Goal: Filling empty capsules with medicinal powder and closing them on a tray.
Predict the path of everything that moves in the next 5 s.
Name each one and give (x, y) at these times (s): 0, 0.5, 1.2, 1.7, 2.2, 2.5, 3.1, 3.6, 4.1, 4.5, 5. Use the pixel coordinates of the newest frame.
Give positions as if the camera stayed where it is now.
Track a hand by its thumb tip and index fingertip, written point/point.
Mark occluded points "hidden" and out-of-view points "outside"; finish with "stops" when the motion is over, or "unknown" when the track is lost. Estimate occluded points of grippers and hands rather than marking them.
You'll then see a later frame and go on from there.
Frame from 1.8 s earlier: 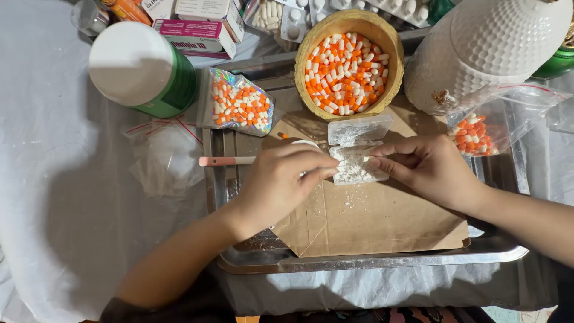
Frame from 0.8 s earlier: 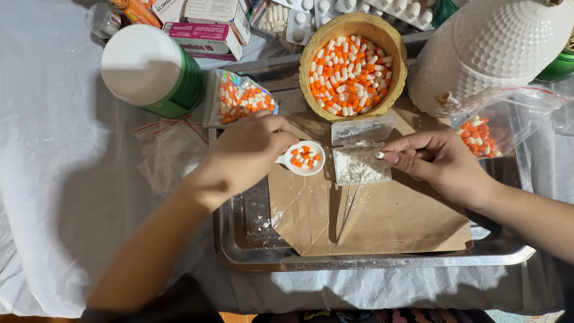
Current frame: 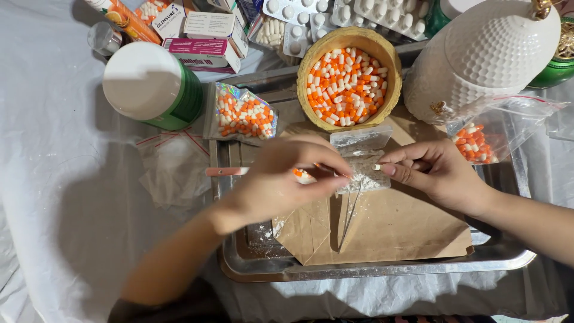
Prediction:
white capsule body: (377, 167) (375, 174) (376, 170) (379, 169) (376, 169) (374, 170) (374, 170) (375, 171) (375, 182) (326, 164) hidden
orange capsule cap: hidden (370, 173) (371, 170) (373, 169) (369, 169) (369, 170) (371, 169) (372, 171) (372, 181) (320, 164) hidden
left hand: (341, 178)/(342, 171) (363, 174)/(366, 166) (363, 176)/(365, 165) (364, 176)/(366, 166) (363, 175)/(366, 165) (364, 177)/(366, 165) (364, 175)/(366, 165) (366, 177)/(368, 167) (366, 184)/(371, 176) (321, 172)/(321, 166) (295, 158)/(291, 148)
right hand: (388, 171)/(379, 167) (387, 179)/(377, 169) (386, 177)/(381, 165) (389, 175)/(386, 164) (390, 176)/(387, 165) (385, 177)/(377, 168) (391, 172)/(379, 168) (389, 176)/(383, 172) (388, 180)/(382, 177) (386, 184)/(373, 155) (387, 178)/(373, 156)

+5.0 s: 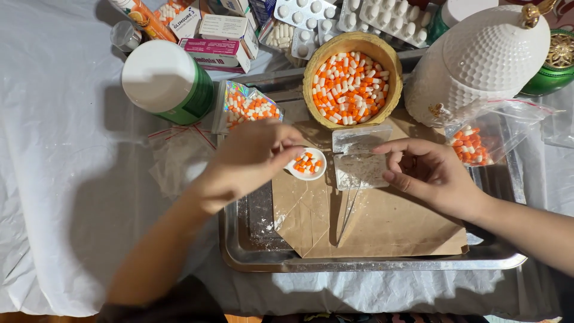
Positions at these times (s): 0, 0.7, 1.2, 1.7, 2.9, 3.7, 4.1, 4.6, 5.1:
orange capsule cap: hidden hidden (372, 120) (376, 193) hidden hidden hidden (293, 133) (293, 133)
left hand: (301, 154)/(298, 144) (330, 98)/(330, 101) (361, 126)/(367, 119) (374, 195)/(392, 183) (364, 193)/(375, 185) (315, 146)/(318, 143) (284, 135)/(287, 136) (370, 195)/(378, 179) (358, 186)/(361, 180)
right hand: (389, 177)/(376, 156) (388, 179)/(376, 163) (387, 178)/(372, 163) (385, 198)/(376, 188) (383, 187)/(374, 179) (392, 184)/(391, 179) (393, 184)/(391, 180) (392, 185)/(388, 180) (383, 186)/(373, 177)

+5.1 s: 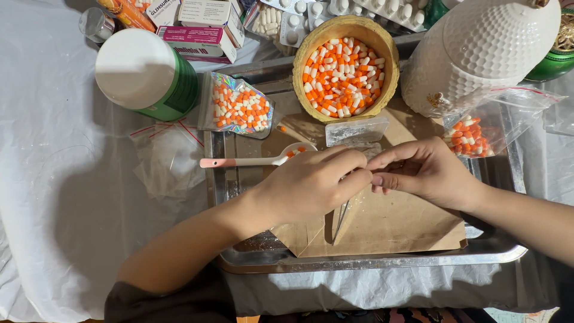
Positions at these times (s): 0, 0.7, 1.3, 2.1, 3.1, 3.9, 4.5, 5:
metal tweezers: (342, 215) (348, 200) (352, 160) (347, 161) (343, 157) (337, 164) (343, 163) (339, 159)
white capsule body: (378, 165) (381, 144) (385, 138) (380, 141) (369, 159) (371, 153) (372, 152) (368, 160)
left hand: (353, 184)/(356, 177) (328, 221)/(328, 213) (340, 186)/(349, 166) (339, 166)/(342, 158) (331, 163)/(333, 153) (325, 168)/(331, 159) (332, 166)/(337, 159) (324, 166)/(330, 155)
right hand: (379, 181)/(368, 171) (388, 156)/(382, 150) (392, 150)/(385, 145) (388, 151)/(383, 148) (379, 167)/(374, 158) (382, 161)/(377, 154) (382, 161)/(377, 152) (378, 167)/(371, 158)

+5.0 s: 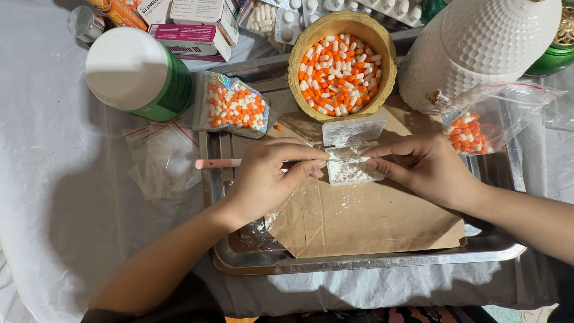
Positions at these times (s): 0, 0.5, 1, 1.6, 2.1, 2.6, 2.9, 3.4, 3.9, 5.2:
metal tweezers: (335, 160) (350, 163) (334, 165) (335, 165) (340, 160) (334, 166) (342, 161) (336, 161) (336, 162) (344, 161)
left hand: (320, 166)/(326, 155) (338, 170)/(343, 160) (319, 170)/(325, 161) (321, 169)/(327, 161) (327, 167)/(333, 157) (319, 172)/(325, 162) (330, 169)/(335, 158) (323, 168)/(327, 158) (321, 167)/(327, 159) (331, 168)/(334, 160)

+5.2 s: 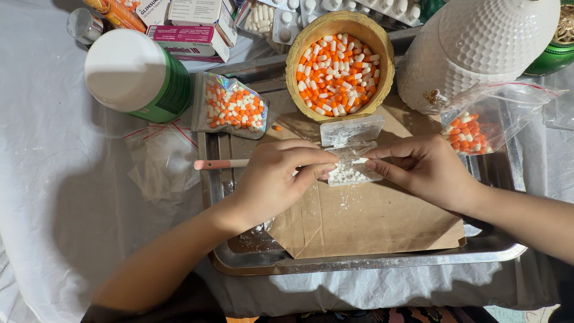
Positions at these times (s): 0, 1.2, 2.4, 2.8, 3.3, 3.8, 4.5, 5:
left hand: (331, 168)/(334, 160) (319, 174)/(327, 165) (321, 163)/(326, 157) (331, 179)/(344, 168) (318, 168)/(323, 162) (319, 167)/(324, 161) (328, 179)/(344, 167) (320, 172)/(327, 164)

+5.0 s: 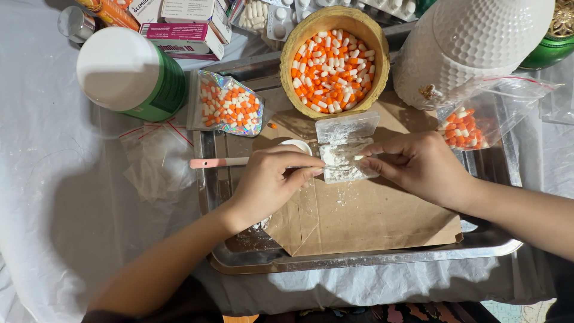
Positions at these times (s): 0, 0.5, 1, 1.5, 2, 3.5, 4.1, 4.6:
metal tweezers: (331, 166) (331, 164) (336, 161) (329, 162) (337, 162) (332, 184) (335, 210) (335, 210)
left hand: (316, 170)/(323, 163) (316, 169)/(323, 162) (321, 166)/(328, 157) (312, 167)/(319, 159) (325, 165)/(332, 160) (323, 211)/(321, 200) (322, 225)/(326, 199) (268, 141)/(271, 137)

